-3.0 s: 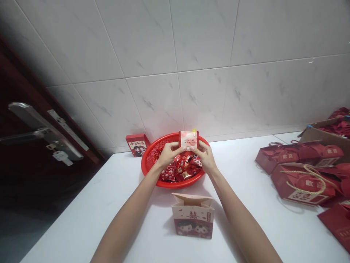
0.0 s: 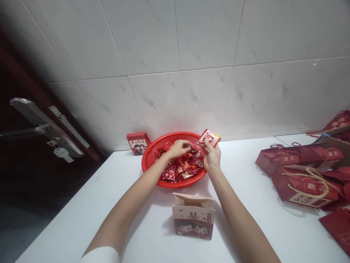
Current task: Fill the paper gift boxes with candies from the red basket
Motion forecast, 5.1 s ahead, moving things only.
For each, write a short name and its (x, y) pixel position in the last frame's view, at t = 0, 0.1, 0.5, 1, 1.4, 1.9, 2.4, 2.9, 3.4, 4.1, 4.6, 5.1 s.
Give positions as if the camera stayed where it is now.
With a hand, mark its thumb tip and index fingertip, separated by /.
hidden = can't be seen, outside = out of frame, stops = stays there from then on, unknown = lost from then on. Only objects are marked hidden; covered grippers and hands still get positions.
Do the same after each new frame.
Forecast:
bunch of candies with pink and white packet: (208, 140) (208, 140) (208, 141) (207, 140) (204, 141) (201, 141) (204, 141) (201, 142) (204, 141) stops
left hand: (191, 149)/(194, 147) (189, 155)/(195, 153) (189, 160)/(193, 161) (187, 142)/(185, 144) (190, 144)/(187, 147) (192, 142)/(193, 144) (191, 138)/(189, 144) (194, 142)/(191, 144) (191, 134)/(193, 141) (192, 162)/(201, 155) (199, 162)/(202, 159) (190, 137)/(189, 136)
right hand: (204, 139)/(207, 137) (204, 139)/(207, 137) (204, 140)/(207, 138) (203, 139)/(207, 137) (200, 140)/(203, 136) (198, 140)/(200, 136) (199, 140)/(201, 136) (197, 140)/(198, 136) (197, 141)/(200, 138) (201, 139)/(205, 139) stops

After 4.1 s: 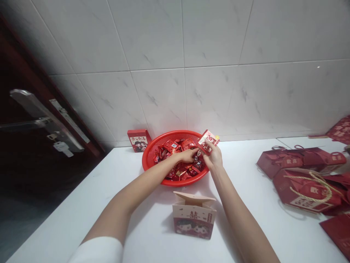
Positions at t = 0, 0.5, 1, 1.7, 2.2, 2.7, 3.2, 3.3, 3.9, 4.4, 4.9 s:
left hand: (192, 161)/(201, 154) (200, 161)/(203, 158) (192, 136)/(191, 135) (200, 139)/(199, 138) (185, 165)/(189, 163) (187, 164)/(191, 161) (188, 157)/(191, 152) (187, 158)/(191, 151) (185, 163)/(181, 160) (176, 171)/(177, 164) (176, 162)/(178, 160)
right hand: (203, 138)/(208, 138) (205, 139)/(209, 139) (203, 139)/(207, 137) (198, 141)/(200, 135) (201, 139)/(204, 139) stops

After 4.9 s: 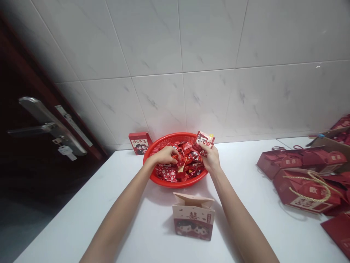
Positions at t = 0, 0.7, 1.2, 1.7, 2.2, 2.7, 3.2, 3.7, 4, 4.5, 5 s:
bunch of candies with pink and white packet: (204, 141) (187, 151) (198, 157) (204, 176) (219, 183) (207, 193) (195, 201) (193, 205) (194, 203) (193, 203) (193, 210)
left hand: (176, 164)/(179, 162) (180, 154)/(181, 151) (176, 153)/(182, 150) (187, 164)/(200, 156) (179, 198)/(187, 200) (191, 198)/(193, 202) (193, 222)/(196, 191) (194, 225)/(197, 199) (192, 223)/(194, 197) (193, 224)/(195, 196) (193, 231)/(197, 201)
right hand: (198, 142)/(201, 141) (183, 157)/(182, 152) (193, 164)/(188, 153) (197, 182)/(191, 166) (213, 186)/(204, 169) (203, 203)/(198, 188) (191, 207)/(185, 202) (192, 220)/(177, 201) (199, 211)/(175, 189) (195, 212)/(177, 187) (199, 221)/(178, 194)

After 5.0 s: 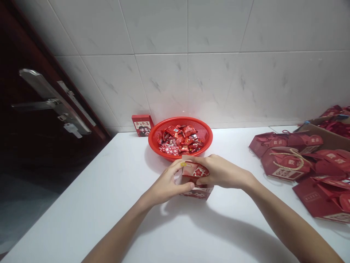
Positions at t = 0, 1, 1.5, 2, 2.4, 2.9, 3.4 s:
cream and red paper gift box with cartoon couple: (196, 184) (197, 183) (196, 180) (200, 179) (208, 177) (215, 182) (310, 195)
bunch of candies with pink and white packet: (195, 171) (196, 183) hidden hidden hidden hidden hidden
left hand: (195, 184)/(198, 166) (194, 187)/(194, 169) (191, 170)/(195, 164) (191, 165)/(194, 154) (200, 164)/(207, 165) (206, 169)/(212, 164) (178, 148)/(184, 146)
right hand: (199, 179)/(182, 161) (206, 171)/(206, 172) (208, 183)/(212, 157) (212, 164)/(212, 165) (224, 163)/(221, 165) (233, 167)/(231, 171) outside/(346, 204)

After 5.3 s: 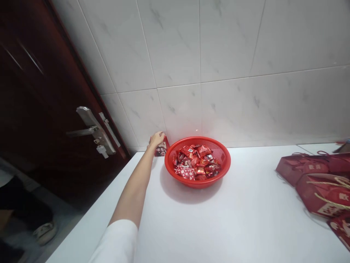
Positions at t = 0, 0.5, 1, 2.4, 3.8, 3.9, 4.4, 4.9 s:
red paper gift box with wedding couple: (161, 147) (158, 149) (152, 163) (215, 214) stops
left hand: (163, 135)/(163, 133) (154, 139)/(154, 141) (133, 136)/(134, 131) unknown

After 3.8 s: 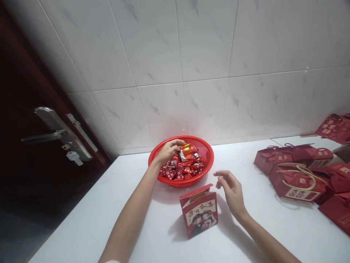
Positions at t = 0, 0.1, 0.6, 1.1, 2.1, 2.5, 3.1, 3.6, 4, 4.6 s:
bunch of candies with gold and red wrapper: (187, 150) (189, 151) (187, 149) (192, 151) (200, 148) (203, 147) (202, 146) stops
red candy packet with white pattern: hidden hidden hidden hidden hidden hidden (178, 151) (184, 147) stops
left hand: (180, 150)/(185, 145) (182, 151)/(187, 144) (183, 146)/(183, 142) (188, 148)/(186, 144) (175, 158)/(180, 157) (179, 164)/(182, 162) (183, 149)/(177, 153) (185, 146)/(184, 145) (187, 148)/(183, 147) (187, 147)/(185, 149)
right hand: (217, 175)/(215, 175) (210, 164)/(209, 162) (190, 154)/(190, 153) (188, 155)/(187, 150) (195, 147)/(197, 142) (198, 145)/(199, 142) (199, 146)/(200, 144) (196, 145)/(197, 142) stops

